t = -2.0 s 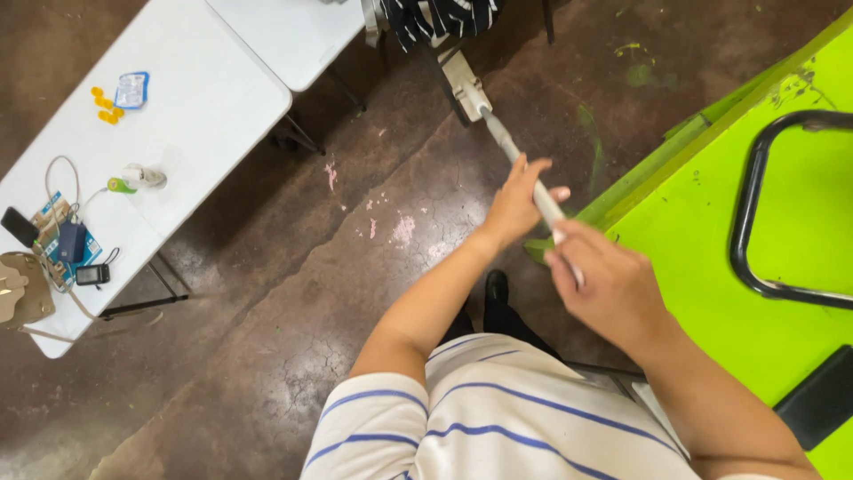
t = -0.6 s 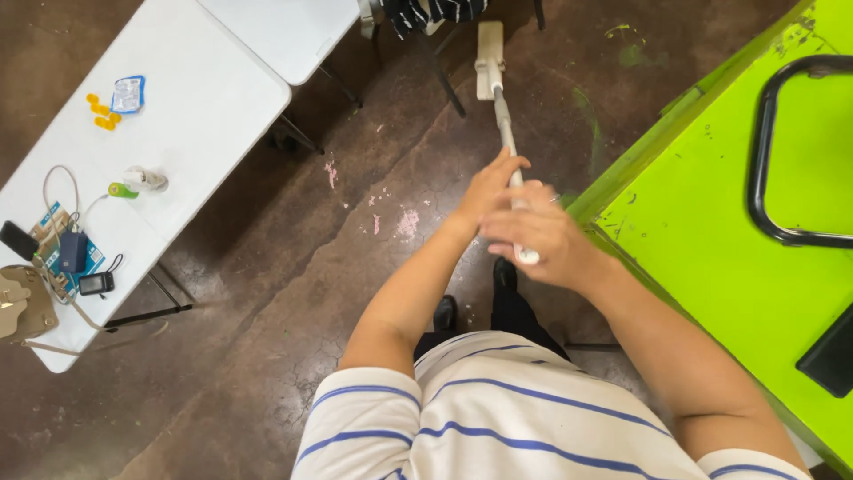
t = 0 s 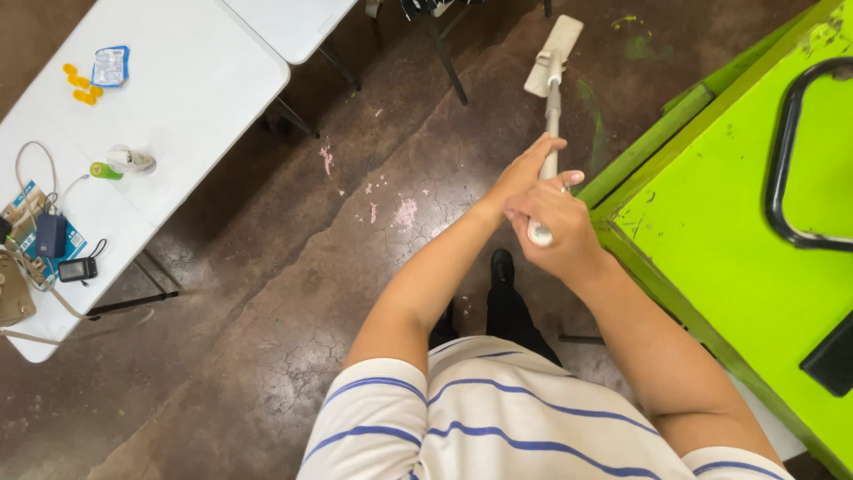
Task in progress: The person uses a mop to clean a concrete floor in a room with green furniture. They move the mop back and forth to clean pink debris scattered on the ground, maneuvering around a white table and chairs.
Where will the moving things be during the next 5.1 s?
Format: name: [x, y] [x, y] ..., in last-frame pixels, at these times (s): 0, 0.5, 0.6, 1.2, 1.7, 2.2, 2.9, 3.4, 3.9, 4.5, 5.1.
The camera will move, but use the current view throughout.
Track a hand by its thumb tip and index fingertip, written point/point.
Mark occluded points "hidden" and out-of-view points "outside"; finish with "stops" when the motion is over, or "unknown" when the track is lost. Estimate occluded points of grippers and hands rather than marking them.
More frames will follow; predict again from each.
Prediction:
white flat mop: [553, 117] [588, 71] [579, 79] [491, 190] [612, 55] [554, 110] [503, 170] [619, 83] [505, 192] [628, 95] [522, 188]
left hand: [577, 182]/[564, 145] [500, 218]/[486, 180] [496, 228]/[484, 191] [511, 256]/[486, 204] [477, 224]/[454, 180] [444, 231]/[439, 199] [436, 254]/[463, 219] [456, 250]/[466, 222] [446, 232]/[458, 210] [424, 236]/[434, 215] [429, 222]/[445, 202]
right hand: [511, 209]/[502, 210] [544, 145]/[556, 129] [529, 159]/[541, 148] [420, 293]/[430, 305] [559, 120]/[572, 113] [485, 196]/[507, 184] [466, 230]/[468, 245] [577, 153]/[587, 142] [437, 267]/[439, 280] [550, 175]/[561, 167] [424, 262]/[438, 277]

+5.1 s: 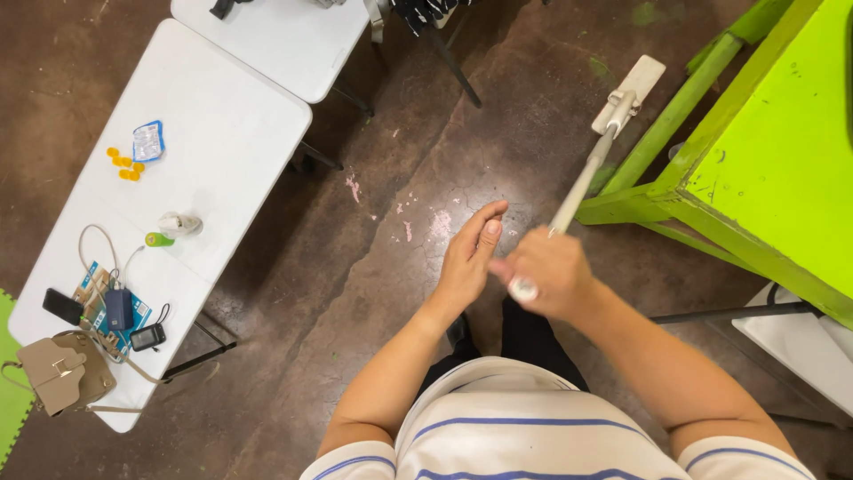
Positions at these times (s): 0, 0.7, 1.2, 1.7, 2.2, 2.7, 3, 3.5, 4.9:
white flat mop: [588, 173] [685, 87] [564, 178] outside [624, 49] outside [612, 10] [508, 212] [478, 288]
left hand: [494, 223]/[505, 201] [495, 245]/[501, 225] [511, 244]/[526, 226] [509, 172]/[519, 158] [569, 136]/[579, 124] [543, 157]/[544, 150] [531, 184]/[539, 172] [463, 316]/[476, 295] [470, 363]/[474, 329]
right hand: [496, 264]/[511, 277] [622, 161]/[631, 155] [510, 305]/[519, 304] [620, 60]/[633, 39] [620, 184]/[630, 172] [653, 27]/[661, 3] [602, 104]/[610, 92] [484, 333]/[494, 323] [483, 404]/[493, 390]

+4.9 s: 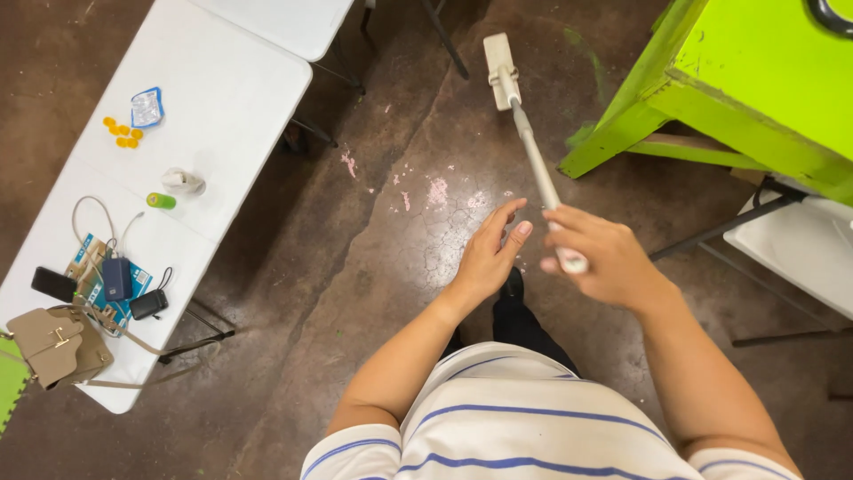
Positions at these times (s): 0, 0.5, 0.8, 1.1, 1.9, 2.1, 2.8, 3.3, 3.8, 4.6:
white flat mop: [532, 147] [504, 136] [484, 183] [477, 224] [560, 36] [524, 65] [519, 90] [524, 101] [503, 142] [577, 87]
left hand: [527, 225]/[525, 201] [505, 273]/[502, 241] [484, 294]/[470, 266] [470, 325]/[449, 305] [489, 177]/[471, 153] [489, 175]/[471, 145] [518, 115]/[527, 103] [476, 205]/[480, 188] [441, 204]/[445, 192] [521, 179]/[520, 135]
right hand: [543, 264]/[552, 250] [520, 223]/[526, 215] [465, 271]/[473, 256] [438, 318]/[447, 316] [530, 113]/[539, 92] [481, 155]/[484, 133] [487, 138]/[489, 132] [479, 208]/[469, 169] [433, 206]/[430, 191] [522, 138]/[534, 137]

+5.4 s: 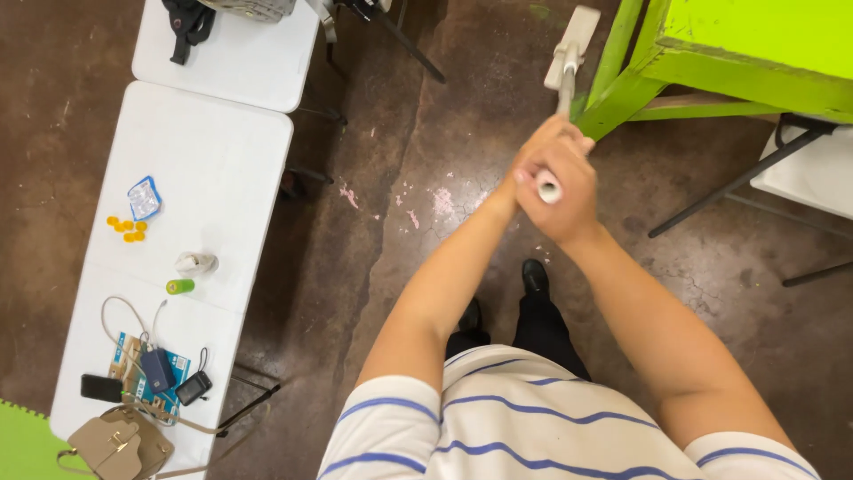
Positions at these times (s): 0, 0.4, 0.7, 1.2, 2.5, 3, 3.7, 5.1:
white flat mop: [565, 99] [573, 116] [578, 124] [572, 109] [543, 200] [592, 111] [567, 64] [546, 42]
left hand: [584, 151]/[591, 143] [569, 190]/[582, 181] [582, 204]/[583, 195] [582, 162]/[589, 168] [563, 278]/[552, 267] [611, 179]/[597, 177] [591, 121]/[586, 128] [601, 90]/[600, 97]
right hand: [516, 170]/[528, 174] [513, 221]/[532, 235] [515, 240]/[536, 250] [524, 199]/[541, 202] [492, 324]/[505, 331] [552, 224]/[573, 230] [551, 158]/[570, 168] [604, 118]/[628, 129]

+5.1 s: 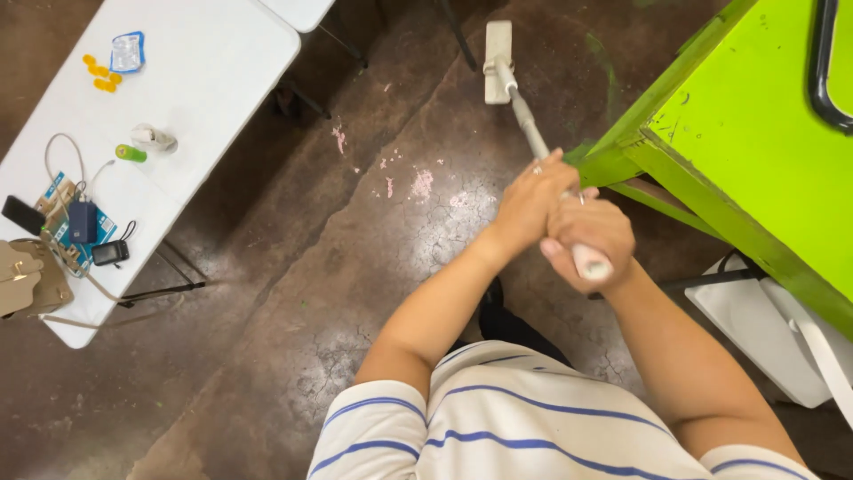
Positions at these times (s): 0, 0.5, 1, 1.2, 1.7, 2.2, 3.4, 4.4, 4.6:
white flat mop: [530, 131] [502, 198] [469, 125] [476, 137] [472, 134] [517, 166] [425, 168] [399, 78] [419, 69]
left hand: [575, 190]/[571, 196] [522, 251]/[505, 271] [498, 190]/[483, 181] [503, 207]/[489, 202] [502, 200]/[491, 200] [558, 222]/[552, 223] [469, 212]/[468, 217] [446, 200]/[427, 176] [447, 207]/[431, 186]
right hand: [540, 239]/[562, 256] [432, 330]/[461, 341] [437, 232]/[459, 238] [450, 249]/[471, 256] [457, 249]/[481, 256] [519, 288]/[542, 299] [431, 275]/[447, 279] [437, 142]/[426, 136] [464, 117]/[462, 113]

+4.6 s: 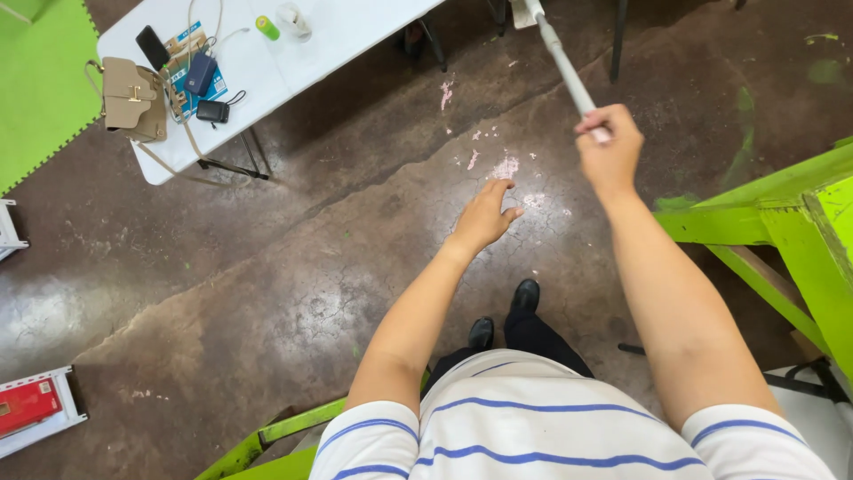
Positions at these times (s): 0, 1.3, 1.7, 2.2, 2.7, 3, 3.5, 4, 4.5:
white flat mop: [565, 67] [501, 105] [515, 32] [502, 78] [498, 66] [473, 95] [458, 61] [476, 87] [464, 73]
left hand: [519, 212]/[512, 185] [537, 176]/[542, 135] [515, 145]/[501, 108] [551, 142]/[545, 116] [528, 144]/[526, 102] [516, 163]/[506, 159] [495, 113]/[481, 113] [533, 135]/[515, 134] [515, 112]/[495, 113]
right hand: [583, 134]/[585, 130] [550, 202]/[541, 199] [548, 93]/[540, 93] [550, 174]/[540, 161] [537, 151]/[529, 139] [492, 214]/[493, 202] [469, 157]/[469, 151] [521, 183]/[517, 184] [496, 160]/[497, 147]

